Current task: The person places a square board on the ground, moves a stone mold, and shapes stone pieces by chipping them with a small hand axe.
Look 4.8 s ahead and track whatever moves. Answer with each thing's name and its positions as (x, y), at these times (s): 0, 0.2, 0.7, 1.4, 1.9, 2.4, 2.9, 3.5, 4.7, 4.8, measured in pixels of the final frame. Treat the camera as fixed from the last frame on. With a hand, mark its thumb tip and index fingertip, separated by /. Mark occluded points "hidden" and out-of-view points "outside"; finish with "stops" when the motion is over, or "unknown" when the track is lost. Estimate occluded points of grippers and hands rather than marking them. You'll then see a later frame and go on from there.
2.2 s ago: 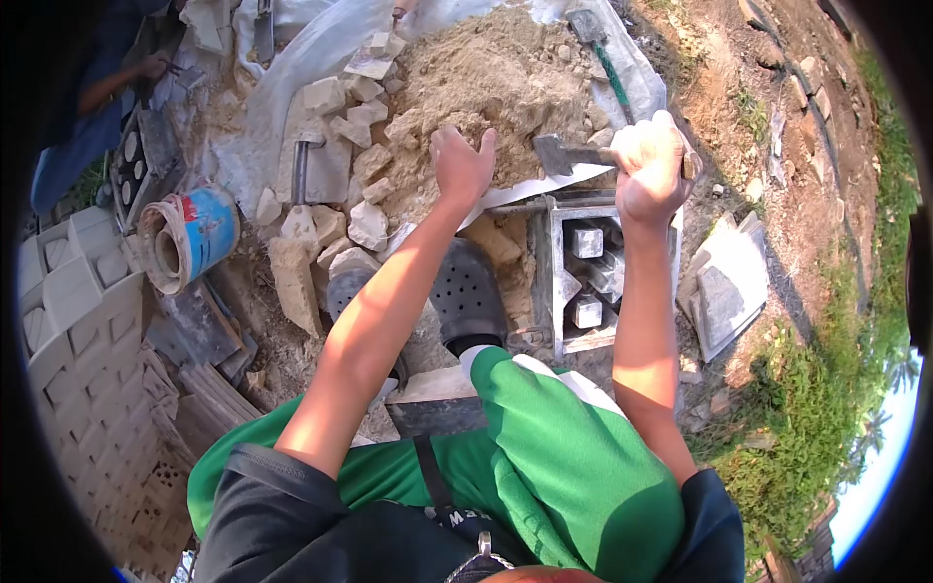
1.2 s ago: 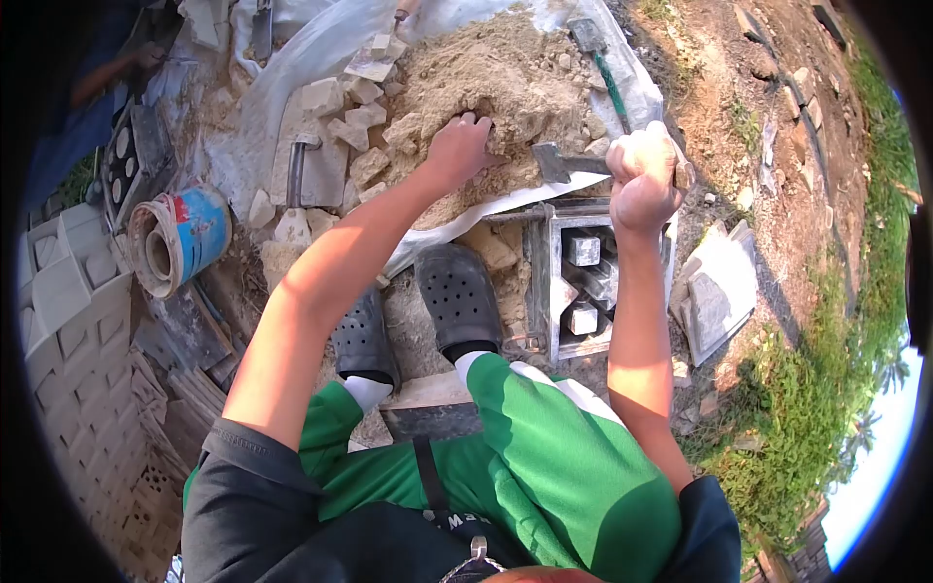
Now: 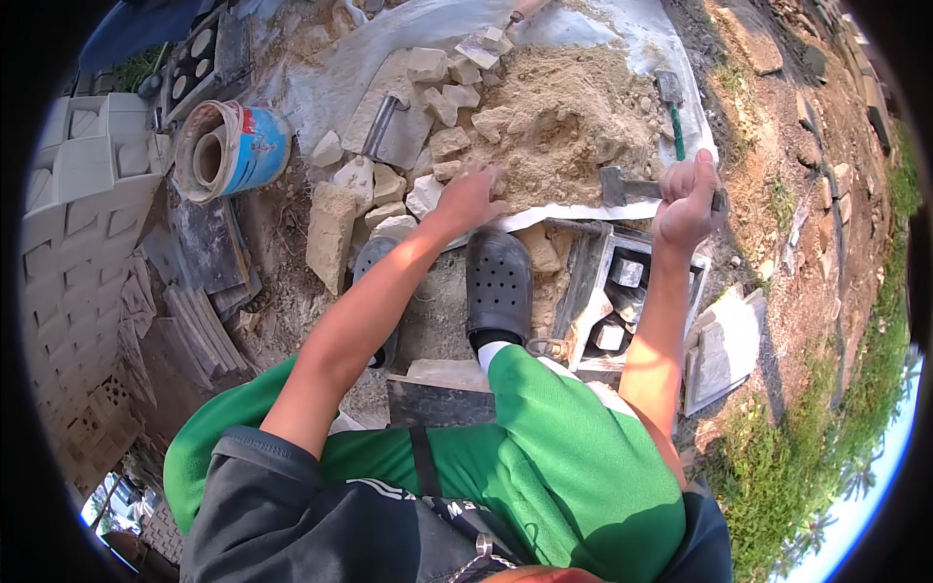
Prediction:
small hand axe: (641, 189) (634, 183) (656, 184) (570, 169) (521, 182) (496, 160) (504, 165) (505, 171) (552, 166) (542, 170)
left hand: (503, 206)/(501, 176) (513, 200)/(501, 176) (567, 162)/(560, 143) (493, 192)/(489, 173) (486, 193)/(481, 169) (481, 191)/(476, 171) (479, 184)/(473, 172) (484, 187)/(479, 176) (499, 191)/(491, 182) (500, 191)/(491, 183)
right hand: (710, 155)/(692, 197) (720, 155)/(700, 204) (758, 183)/(730, 226) (617, 124)/(602, 171) (677, 136)/(652, 219) (565, 107)/(566, 175) (580, 113)/(573, 176) (537, 126)/(537, 171) (616, 123)/(602, 178) (606, 134)/(594, 190)

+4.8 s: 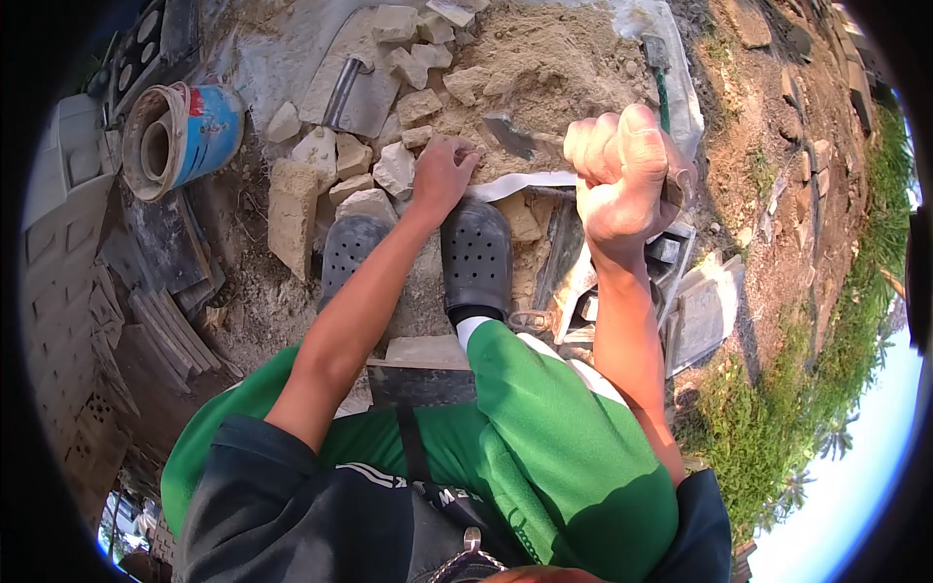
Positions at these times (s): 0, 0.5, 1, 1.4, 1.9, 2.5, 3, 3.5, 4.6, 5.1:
small hand axe: (551, 146) (524, 154) (555, 153) (583, 146) (569, 144) (515, 135) (502, 147) (497, 141) (636, 136) (688, 166)
left hand: (476, 158)/(466, 149) (480, 122)/(474, 109) (490, 110)/(494, 99) (468, 161)/(460, 142) (475, 158)/(467, 133) (464, 158)/(456, 138) (460, 158)/(449, 142) (455, 159)/(443, 147) (518, 154)/(519, 128) (548, 152)/(558, 129)
right hand: (632, 110)/(608, 171) (568, 124)/(559, 171) (627, 123)/(608, 166) (663, 117)/(645, 166) (682, 110)/(641, 163) (574, 85)/(564, 139) (555, 98)/(544, 151) (559, 84)/(547, 136) (752, 127)/(723, 177) (797, 181)/(761, 217)

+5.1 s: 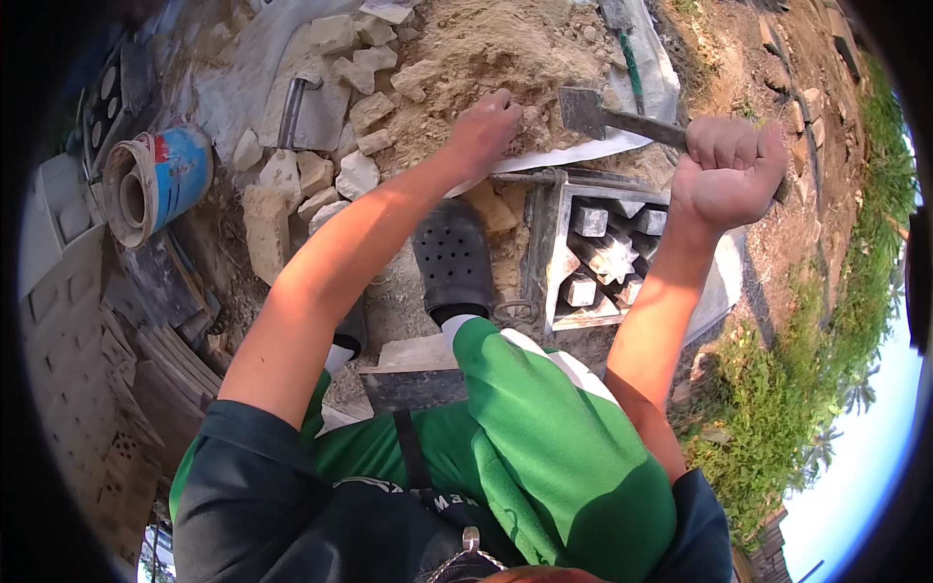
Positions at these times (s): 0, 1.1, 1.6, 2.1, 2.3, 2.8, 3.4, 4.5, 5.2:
small hand axe: (644, 128) (647, 132) (645, 133) (683, 142) (665, 140) (643, 125) (656, 131) (671, 149) (678, 139)
left hand: (510, 135)/(517, 110) (531, 104)/(523, 82) (546, 122)/(544, 80) (521, 108)/(530, 95) (517, 99)/(521, 91) (512, 97)/(506, 88) (511, 97)/(504, 93) (555, 75)/(560, 74) (555, 66)/(526, 74)
right hand: (780, 128)/(742, 176) (762, 126)/(735, 177) (763, 129)/(731, 177) (801, 162)/(765, 198) (759, 139)/(733, 176) (749, 119)/(719, 161) (768, 138)/(736, 173) (777, 164)/(749, 195) (783, 149)/(750, 177)

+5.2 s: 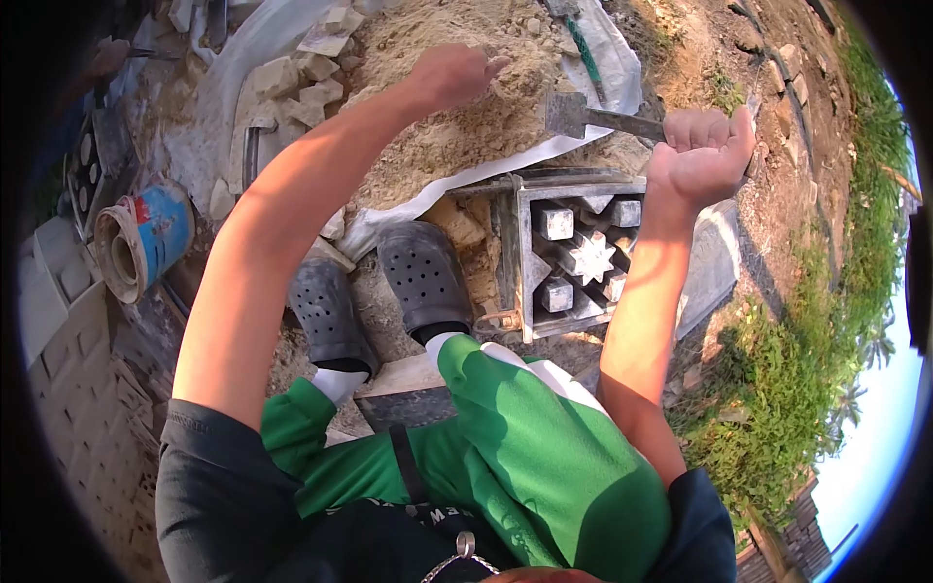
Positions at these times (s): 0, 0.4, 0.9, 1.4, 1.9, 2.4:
small hand axe: (624, 124) (583, 111) (482, 144) (382, 178) (335, 201) (323, 203)
small beige stone piece: hidden hidden (396, 186) (397, 176) (374, 184) hidden
left hand: (496, 68)/(468, 81) (470, 81)/(445, 99) (395, 177)/(388, 160) (400, 188)/(387, 167) (384, 194)/(371, 179) (361, 182)/(358, 175)
right hand: (749, 113)/(713, 153) (681, 71)/(661, 122) (603, 49)/(596, 130) (426, 101)/(450, 171) (354, 134)/(382, 180) (330, 125)/(363, 176)

